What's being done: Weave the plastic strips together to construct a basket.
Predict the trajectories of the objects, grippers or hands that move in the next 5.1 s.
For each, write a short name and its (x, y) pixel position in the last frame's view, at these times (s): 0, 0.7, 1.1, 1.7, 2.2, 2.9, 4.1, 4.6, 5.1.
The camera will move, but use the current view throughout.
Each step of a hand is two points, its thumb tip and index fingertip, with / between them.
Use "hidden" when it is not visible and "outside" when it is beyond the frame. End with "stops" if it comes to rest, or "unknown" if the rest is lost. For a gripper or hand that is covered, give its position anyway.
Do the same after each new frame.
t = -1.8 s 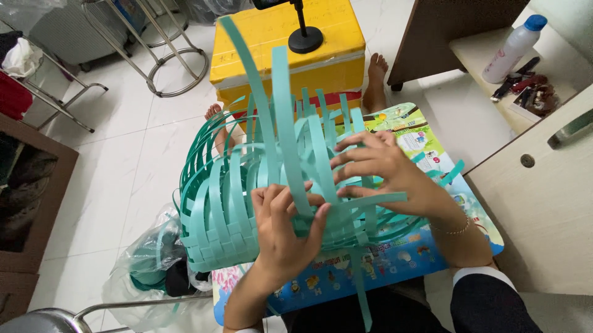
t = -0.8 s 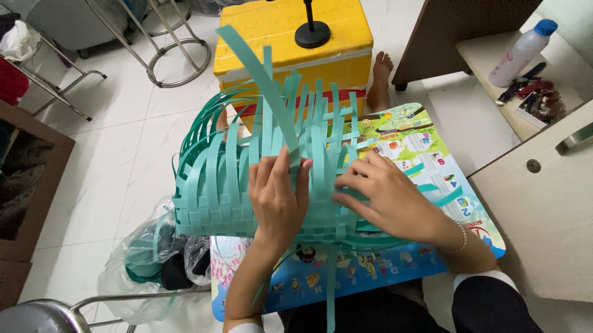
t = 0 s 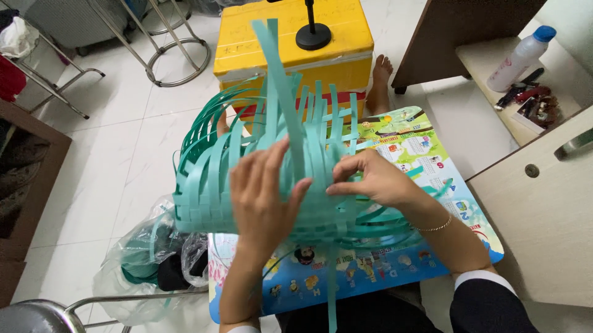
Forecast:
teal plastic strip basket: (276, 166) (329, 144) (329, 144) (329, 142) (325, 141) (319, 153) stops
left hand: (313, 176)/(286, 141) (277, 184)/(277, 149) (304, 181)/(289, 147) (314, 163)/(293, 135) (308, 161)/(288, 134) (347, 220)/(334, 230) (305, 198)/(305, 178) (301, 201)/(303, 195) (307, 205)/(310, 206)
right hand: (325, 191)/(327, 190) (407, 126)/(415, 119) (406, 125)/(414, 112) (377, 167)/(372, 111) (374, 161)/(375, 104) (356, 226)/(352, 214) (320, 222)/(328, 199) (322, 214)/(330, 202) (326, 208)/(334, 203)

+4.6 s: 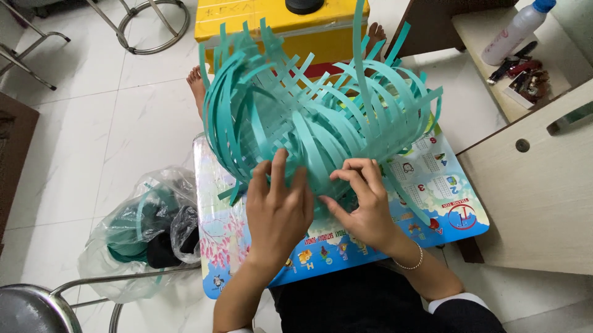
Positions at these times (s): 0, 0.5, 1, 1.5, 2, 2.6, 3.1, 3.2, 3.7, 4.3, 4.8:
teal plastic strip basket: (313, 128) (318, 126) (317, 126) (318, 127) (322, 125) stops
left hand: (299, 178)/(302, 172) (306, 183)/(310, 184) (309, 185)/(313, 185) (325, 180)/(319, 180) (308, 186)/(317, 192) (297, 228)/(296, 226) (276, 242)/(276, 238) (262, 235)/(263, 231) (231, 214)/(219, 207) (297, 188)/(284, 174) (305, 280)/(311, 253)
right hand: (321, 192)/(330, 180) (325, 186)/(335, 180) (325, 182)/(340, 189) (326, 181)/(341, 191) (341, 170)/(347, 188) (341, 168)/(343, 188) (343, 167)/(342, 186) (344, 167)/(345, 186) (340, 170)/(337, 186) (336, 173)/(339, 186) (342, 187)/(336, 164)

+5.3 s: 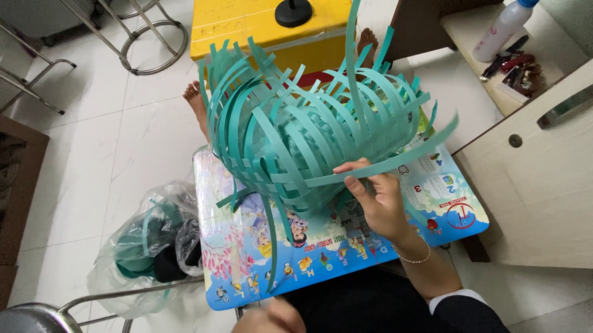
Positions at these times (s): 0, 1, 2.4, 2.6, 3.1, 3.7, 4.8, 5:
left hand: outside/(317, 326) (306, 174)/(313, 172) (310, 204)/(317, 204) (309, 193)/(312, 191) (309, 181)/(316, 176) (302, 166)/(302, 174) (317, 176)/(315, 174) (317, 179)/(314, 177)
right hand: (349, 178)/(337, 173) (330, 163)/(330, 163) (285, 137)/(286, 140) (299, 148)/(303, 141) (313, 156)/(311, 153) (332, 172)/(339, 168) (344, 169)/(338, 166) (342, 176)/(336, 176)

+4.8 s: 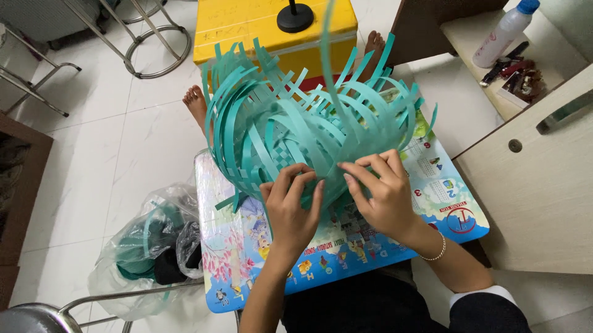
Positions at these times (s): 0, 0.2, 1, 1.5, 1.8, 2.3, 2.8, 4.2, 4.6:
teal plastic strip basket: (309, 132) (309, 134) (307, 135) (309, 134) (310, 135) (317, 137) (316, 140) (306, 145) (305, 145)
left hand: (320, 179)/(318, 178) (320, 182)/(318, 180) (331, 181)/(318, 183) (327, 176)/(321, 182) (328, 189)/(322, 193) (336, 190)/(326, 167) (322, 187)/(338, 172) (334, 186)/(333, 177) (322, 178)/(327, 170)
right hand: (347, 173)/(341, 169) (345, 179)/(339, 179) (332, 174)/(331, 161) (349, 178)/(351, 177) (339, 173)/(346, 173) (336, 169)/(336, 170) (366, 166)/(356, 164) (350, 191)/(352, 188) (351, 195)/(354, 197)

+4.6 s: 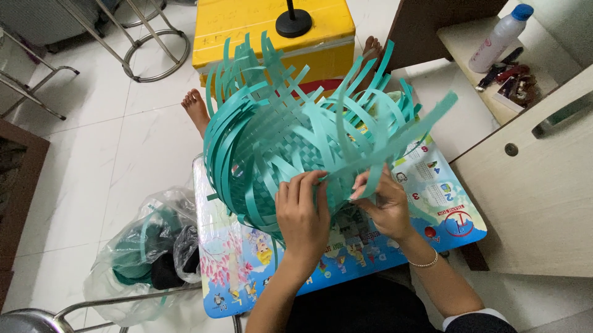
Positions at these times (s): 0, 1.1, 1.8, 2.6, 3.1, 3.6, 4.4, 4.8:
teal plastic strip basket: (304, 148) (310, 152) (311, 160) (309, 161) (308, 162) (309, 162) (318, 159) (314, 155)
left hand: (321, 180)/(325, 172) (342, 190)/(344, 189) (329, 204)/(330, 208) (320, 205)/(310, 222) (330, 215)/(311, 231) (331, 189)/(318, 213) (355, 184)/(353, 189) (350, 187)/(353, 187)
right hand: (350, 197)/(352, 198) (359, 193)/(363, 196) (345, 214)/(339, 205) (363, 187)/(342, 185) (346, 198)/(335, 178) (355, 202)/(358, 197) (369, 185)/(364, 182) (374, 184)/(365, 175)

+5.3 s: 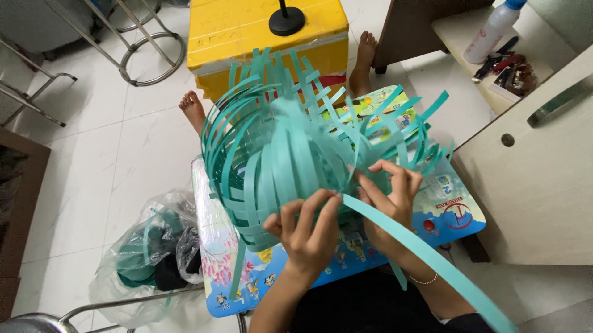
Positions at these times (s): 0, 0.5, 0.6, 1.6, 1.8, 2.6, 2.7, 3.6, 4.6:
left hand: (331, 199)/(338, 201) (342, 209)/(348, 222) (337, 214)/(346, 217) (339, 183)/(330, 185) (338, 186)/(334, 186) (334, 187)/(336, 186) (341, 181)/(338, 184) (342, 194)/(337, 204) (325, 184)/(326, 187)
right hand: (361, 185)/(353, 168) (354, 172)/(345, 172) (356, 177)/(355, 163) (361, 184)/(366, 183) (355, 181)/(355, 181) (345, 166)/(356, 169) (352, 163)/(359, 167) (363, 192)/(360, 179) (357, 192)/(362, 195)

